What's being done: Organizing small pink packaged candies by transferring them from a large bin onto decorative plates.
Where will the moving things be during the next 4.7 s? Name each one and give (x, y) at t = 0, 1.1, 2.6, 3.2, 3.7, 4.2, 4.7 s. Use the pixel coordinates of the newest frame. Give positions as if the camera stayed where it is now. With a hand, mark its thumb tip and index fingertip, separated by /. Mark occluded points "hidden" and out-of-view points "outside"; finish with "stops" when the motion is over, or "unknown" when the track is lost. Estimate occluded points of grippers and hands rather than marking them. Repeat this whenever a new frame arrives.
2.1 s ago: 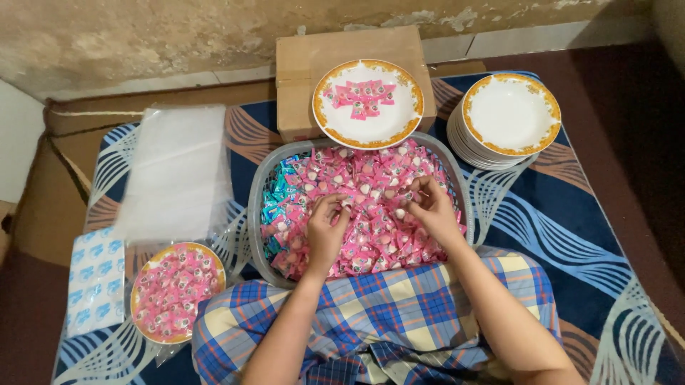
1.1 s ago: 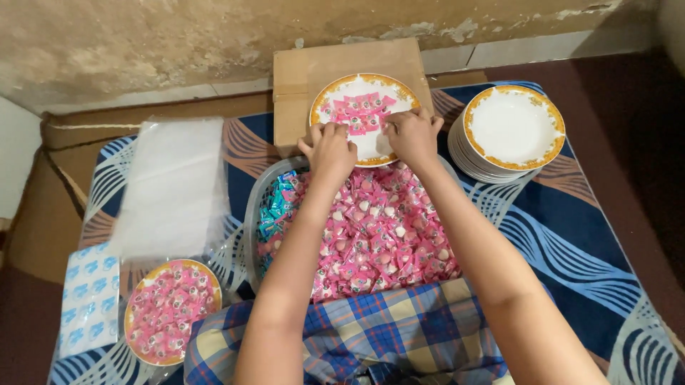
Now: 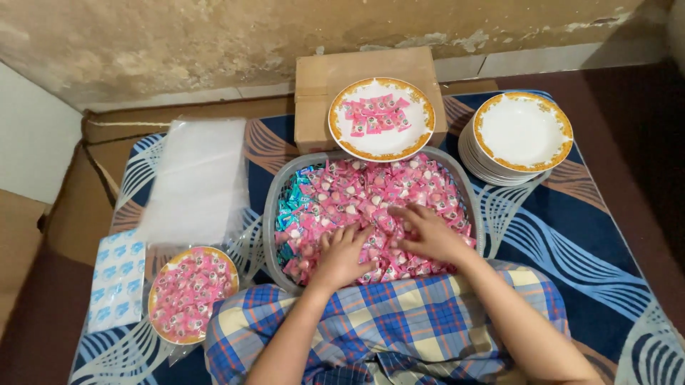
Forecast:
pink wrapped candy: hidden (345, 221) (344, 128) stops
pink wrapped candy: hidden (414, 211) (409, 119) stops
pink wrapped candy: hidden hidden hidden hidden hidden (405, 211) (422, 207)
left hand: (378, 265)/(373, 227) (341, 224)/(349, 216) (343, 136)/(347, 126) (354, 222)/(349, 207) (365, 242)/(367, 223) (361, 228)/(349, 214) (352, 225)/(350, 213)
right hand: (393, 247)/(386, 208) (419, 205)/(414, 206) (413, 125)/(416, 113) (428, 199)/(431, 185) (403, 248)/(392, 227) (416, 208)/(412, 207) (426, 202)/(414, 201)

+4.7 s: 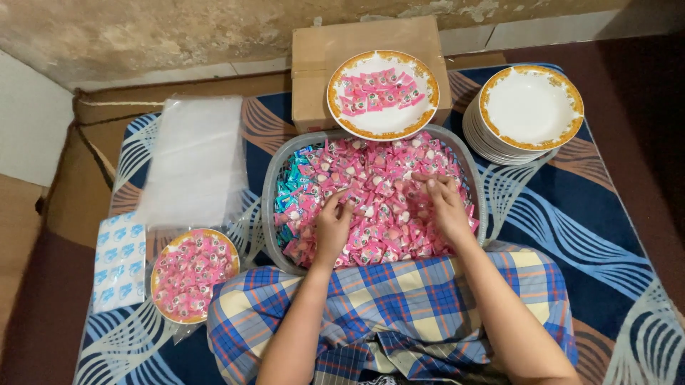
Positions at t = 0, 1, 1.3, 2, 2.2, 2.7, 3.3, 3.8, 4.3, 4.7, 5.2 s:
pink wrapped candy: (348, 197) (375, 118) stops
pink wrapped candy: (426, 185) (395, 117) stops
pink wrapped candy: hidden hidden hidden hidden (361, 215) (354, 209) (344, 205) (349, 205) (358, 125) (358, 117) (358, 117)
pink wrapped candy: hidden hidden hidden hidden (413, 200) (420, 195) (415, 201) (426, 119) (416, 114) stops
left hand: (353, 204)/(351, 191) (375, 125)/(377, 118) (357, 133)/(357, 127) (364, 219)/(373, 215) (362, 218)/(366, 212) (361, 219)/(355, 198) (348, 208)/(350, 198) (351, 211)/(355, 197) (362, 135)/(356, 125) (367, 178)/(356, 164) (363, 231)/(370, 214)
right hand: (429, 179)/(417, 179) (414, 144)/(409, 134) (434, 164)/(429, 159) (402, 220)/(391, 209) (411, 208)/(407, 192) (419, 198)/(416, 190) (421, 202)/(413, 198) (427, 128)/(427, 119) (419, 181)/(414, 168) (421, 200)/(416, 186) (403, 223)/(397, 199)

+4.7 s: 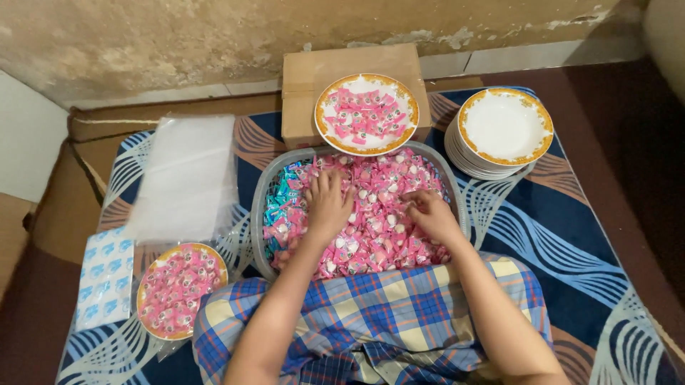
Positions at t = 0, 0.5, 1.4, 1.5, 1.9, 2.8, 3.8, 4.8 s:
pink wrapped candy: hidden hidden (324, 212) (325, 212) (329, 208) (345, 134) (361, 125) (360, 134)
pink wrapped candy: hidden hidden (408, 197) (405, 201) (401, 175) (382, 134) stops
left hand: (352, 188)/(342, 176) (350, 239)/(357, 223) (324, 217)/(330, 212) (324, 217)/(331, 211) (331, 219)/(321, 202) (349, 137)/(341, 131) (360, 133)/(360, 127) (355, 238)/(358, 210)
right hand: (404, 209)/(399, 196) (388, 231)/(381, 208) (410, 201)/(408, 191) (410, 197)/(407, 193) (399, 180)/(404, 176) (403, 193)/(398, 184) (390, 214)/(385, 204) (384, 228)/(380, 204)

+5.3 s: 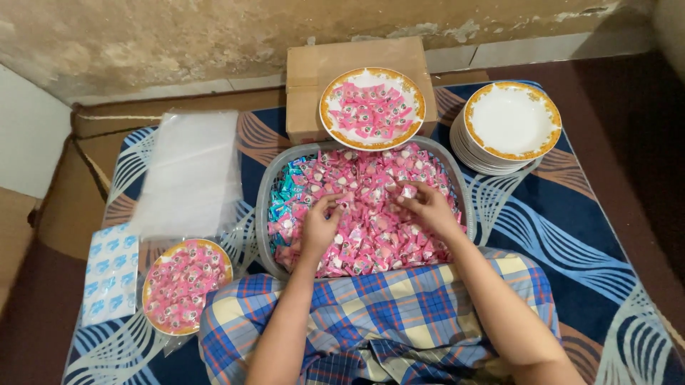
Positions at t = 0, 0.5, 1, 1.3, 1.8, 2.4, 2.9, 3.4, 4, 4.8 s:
pink wrapped candy: (341, 200) (343, 198) (339, 200) (340, 198) (350, 138) (351, 127) (351, 127) (351, 127) (351, 127) hidden
pink wrapped candy: (407, 191) (408, 198) (401, 177) (401, 130) (402, 127) (402, 127) (402, 127) (402, 127) (402, 127) hidden
pink wrapped candy: hidden hidden hidden hidden hidden hidden hidden (351, 205) (356, 208) (374, 132)
pink wrapped candy: hidden hidden hidden hidden hidden hidden hidden (415, 197) (417, 130) (389, 134)
left hand: (344, 210)/(345, 196) (344, 207)/(344, 195) (342, 205)/(341, 197) (341, 203)/(343, 194) (351, 142)/(350, 137) (356, 210)/(348, 194) (358, 224)/(359, 201) (356, 213)/(354, 196) (362, 214)/(356, 200) (376, 134)/(375, 123)
right hand: (398, 204)/(398, 183) (408, 208)/(400, 199) (394, 190)/(402, 164) (397, 137)/(405, 120) (420, 177)/(422, 162) (398, 217)/(400, 188) (397, 216)/(392, 206) (413, 197)/(411, 191) (424, 133)/(426, 125) (428, 181)/(421, 169)

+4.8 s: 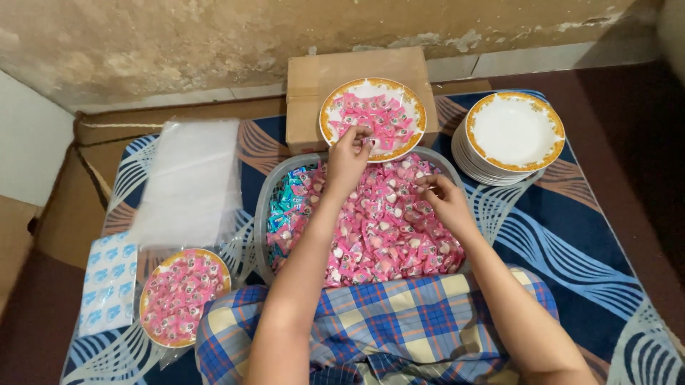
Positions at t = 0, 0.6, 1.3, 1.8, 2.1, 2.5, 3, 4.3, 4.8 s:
pink wrapped candy: (370, 142) (356, 141) (359, 144) (359, 144) (359, 144) (359, 144) hidden hidden hidden
pink wrapped candy: hidden hidden hidden (400, 206) (403, 206) (414, 175) (383, 135) (380, 136) (390, 130)
left hand: (372, 145)/(371, 134) (343, 147)/(358, 144) (346, 240)/(357, 222) (344, 225)/(347, 208) (344, 225)/(349, 207) (351, 224)/(351, 214) (345, 216)/(343, 208) (352, 237)/(351, 222) (356, 235)/(352, 233)
right hand: (424, 192)/(418, 180) (417, 199)/(412, 188) (387, 237)/(379, 229) (397, 221)/(388, 197) (392, 215)/(391, 211) (408, 186)/(412, 168) (406, 164)/(409, 149) (387, 153)/(380, 133) (398, 133)/(388, 125)

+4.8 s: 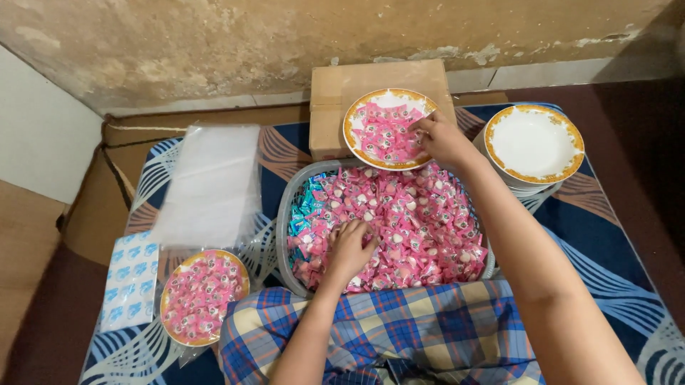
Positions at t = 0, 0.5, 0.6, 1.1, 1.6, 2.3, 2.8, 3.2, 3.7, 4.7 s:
pink wrapped candy: (369, 228) (356, 219) (358, 220) (349, 186) (351, 142) (361, 134) stops
pink wrapped candy: hidden hidden hidden (415, 228) (424, 210) (410, 154) stops
pink wrapped candy: hidden hidden hidden hidden hidden hidden hidden (359, 223) (361, 227) (381, 151)
pink wrapped candy: hidden hidden hidden hidden hidden hidden hidden (419, 216) (439, 179) (421, 149)
left hand: (376, 239)/(372, 237) (353, 221)/(360, 214) (355, 223)/(360, 216) (360, 188)/(357, 185) (352, 145)/(342, 136) (367, 233)/(361, 216) (372, 235)/(375, 220) (365, 229)/(361, 218) (368, 234)/(370, 225) (383, 165)/(388, 159)
right hand: (419, 140)/(409, 132) (435, 207)/(428, 196) (414, 237)/(413, 212) (405, 244)/(402, 228) (422, 213)/(418, 198) (410, 177)/(408, 155) (412, 245)/(405, 211) (415, 230)/(417, 205) (431, 182)/(434, 172) (460, 190)/(456, 182)

